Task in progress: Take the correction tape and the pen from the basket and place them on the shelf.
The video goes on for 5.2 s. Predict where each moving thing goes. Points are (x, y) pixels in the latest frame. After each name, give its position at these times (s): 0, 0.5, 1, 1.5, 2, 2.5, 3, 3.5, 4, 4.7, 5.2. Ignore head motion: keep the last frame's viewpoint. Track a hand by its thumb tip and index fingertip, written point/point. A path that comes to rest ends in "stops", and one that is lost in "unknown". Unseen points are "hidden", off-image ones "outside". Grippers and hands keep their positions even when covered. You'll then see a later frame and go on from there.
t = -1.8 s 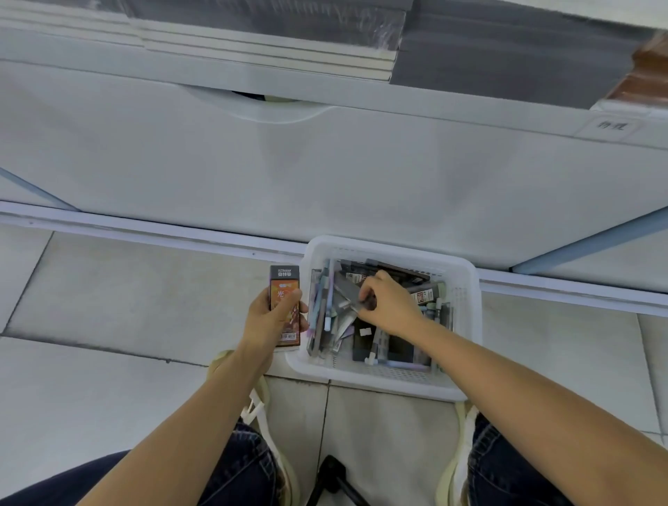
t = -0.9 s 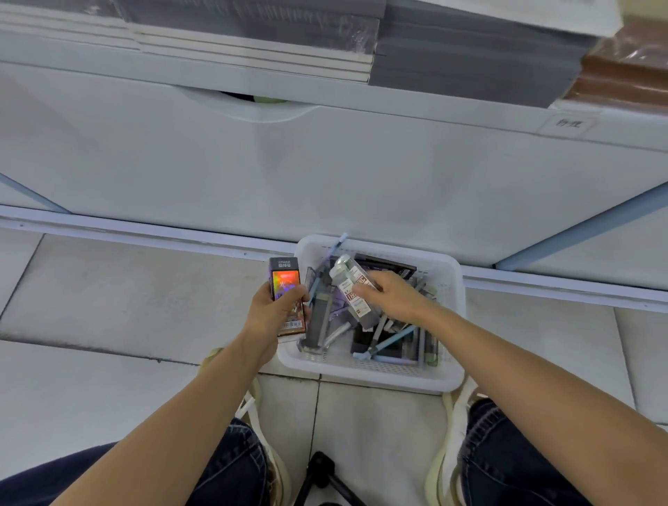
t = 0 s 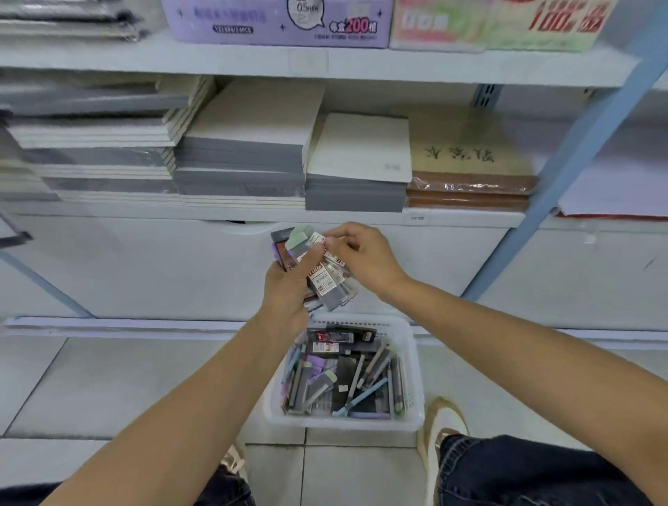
orange holographic case with dark cap: (287, 256) (339, 130) (399, 95) outside outside outside outside outside outside outside outside
gray refill case with green cap: (332, 263) (407, 148) (466, 130) outside outside outside hidden hidden hidden hidden hidden
gray refill case with green cap: (317, 273) (372, 164) (429, 135) outside outside outside outside outside outside hidden hidden
left hand: (322, 248)/(322, 247) (401, 123)/(387, 124) (440, 99)/(435, 97) outside outside outside outside outside outside outside outside
right hand: (327, 240)/(324, 238) (400, 79)/(381, 116) (453, 78)/(430, 88) outside outside outside outside outside outside outside outside

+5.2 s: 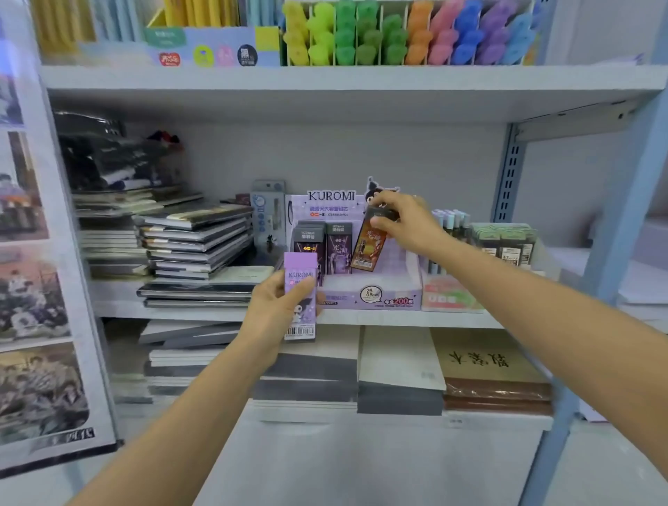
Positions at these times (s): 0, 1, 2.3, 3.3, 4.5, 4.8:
orange holographic case with dark cap: (372, 239) (344, 248) (340, 252) stops
purple Kuromi case: (300, 296) (301, 301) (392, 224) (370, 242) (366, 251) (367, 245)
left hand: (311, 279)/(315, 275) (312, 285)/(315, 275) (354, 315)/(351, 283) (346, 329)/(351, 287) (345, 330)/(353, 287) (342, 338)/(349, 297)
right hand: (372, 220)/(368, 206) (342, 228)/(336, 212) (401, 194)/(396, 192) (374, 215)/(369, 210) (367, 231)/(364, 219) (358, 255)/(355, 251)

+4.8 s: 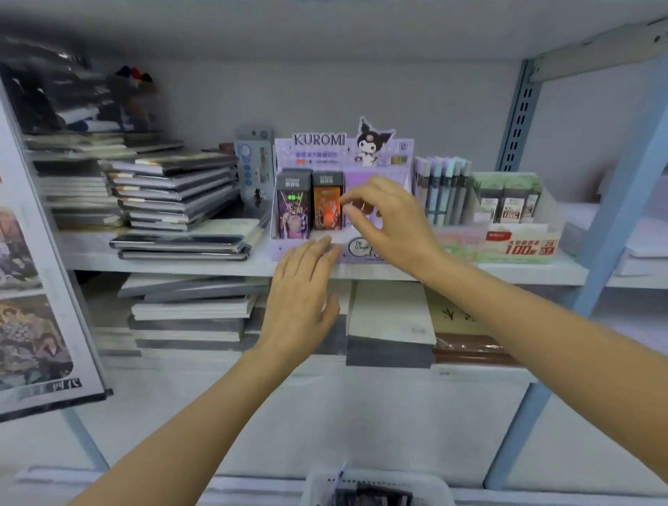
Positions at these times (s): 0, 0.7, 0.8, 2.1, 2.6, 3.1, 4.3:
dark holographic case: hidden outside outside outside outside (357, 475) (347, 352)
gray refill case with green cap: hidden hidden hidden outside outside (313, 483) (304, 318)
left hand: (329, 294)/(336, 251) outside outside outside outside (333, 483)/(330, 502) (332, 321)/(317, 343)
right hand: (346, 204)/(343, 201) outside outside outside outside (369, 463)/(362, 456) (345, 305)/(335, 277)

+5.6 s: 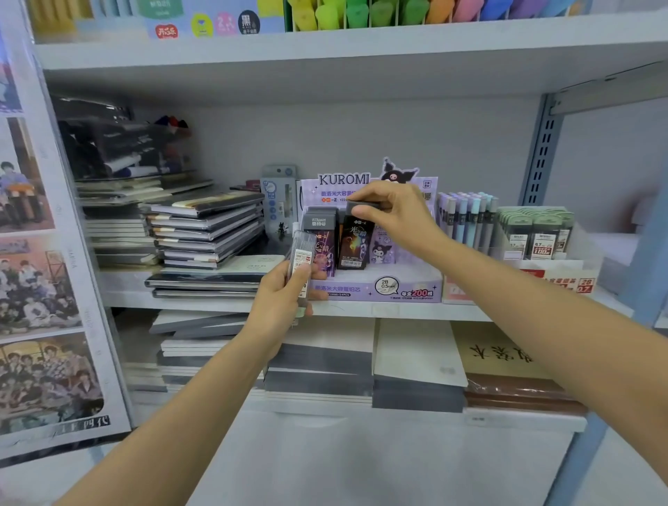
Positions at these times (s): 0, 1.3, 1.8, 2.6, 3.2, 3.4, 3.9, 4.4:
gray refill case with green cap: (302, 263) (390, 248) (471, 292) (557, 227) hidden hidden hidden hidden
slim gray pen: hidden (357, 238) (438, 241) (506, 241) (502, 258) (503, 259) (517, 204) (494, 224)
left hand: (304, 262)/(318, 267) (380, 260)/(380, 259) (463, 257)/(460, 269) (500, 255)/(516, 255) (496, 260)/(505, 268) (495, 257)/(515, 267) (453, 281)/(464, 236) (456, 282)/(468, 240)
right hand: (355, 209)/(351, 199) (418, 224)/(411, 215) (472, 268)/(453, 225) (567, 202)/(557, 195) (531, 219)/(516, 200) (520, 223)/(507, 209) (533, 172)/(544, 167) (495, 192)/(505, 189)

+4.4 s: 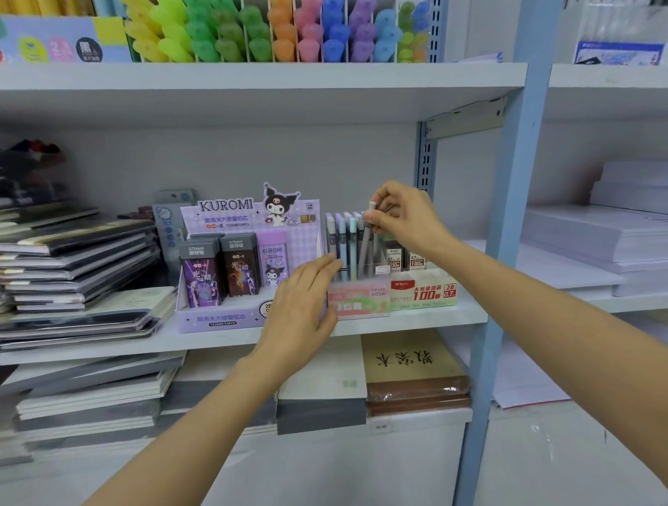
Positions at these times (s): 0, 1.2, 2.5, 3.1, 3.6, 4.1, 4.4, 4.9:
left hand: (333, 300)/(341, 258) (303, 387)/(316, 367) outside outside outside outside outside outside
right hand: (364, 212)/(372, 209) (309, 326)/(311, 339) outside outside outside outside outside outside

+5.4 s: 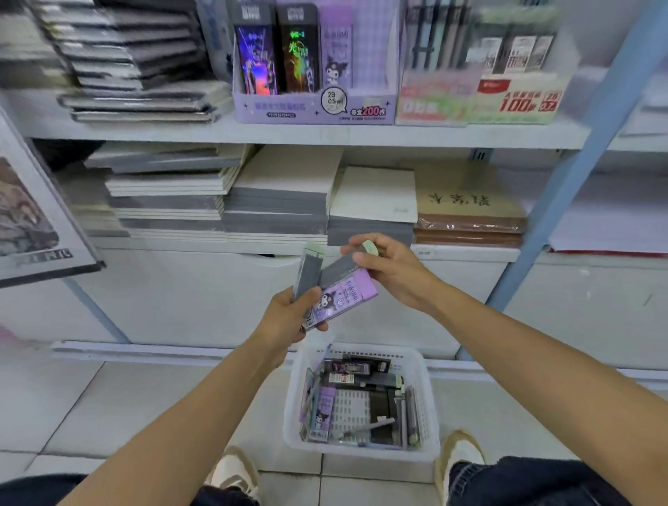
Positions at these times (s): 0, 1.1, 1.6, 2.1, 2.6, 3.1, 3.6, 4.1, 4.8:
slim light blue pen: hidden (374, 38) (395, 36) (401, 41) (410, 37) (421, 39) (432, 40) (427, 39) (413, 44)
gray refill case with green cap: (343, 266) outside (557, 2) (557, 1) (534, 31) stops
gray refill case with green cap: (307, 278) (403, 28) (421, 33) (427, 35) (437, 31) (451, 32) (524, 1) outside (544, 45)
purple Kuromi case: (340, 297) (443, 69) (456, 75) (464, 75) (472, 73) (483, 78) (495, 69) (487, 62) (473, 63)
left hand: (319, 289)/(325, 297) (415, 52)/(413, 52) (429, 59)/(432, 57) (437, 59)/(439, 57) (448, 56)/(449, 54) (459, 59)/(456, 58) (473, 74)/(468, 69) (466, 64)/(458, 64) (446, 68)/(442, 64)
right hand: (354, 259)/(349, 245) outside outside outside outside outside outside outside (554, 15)/(550, 3)

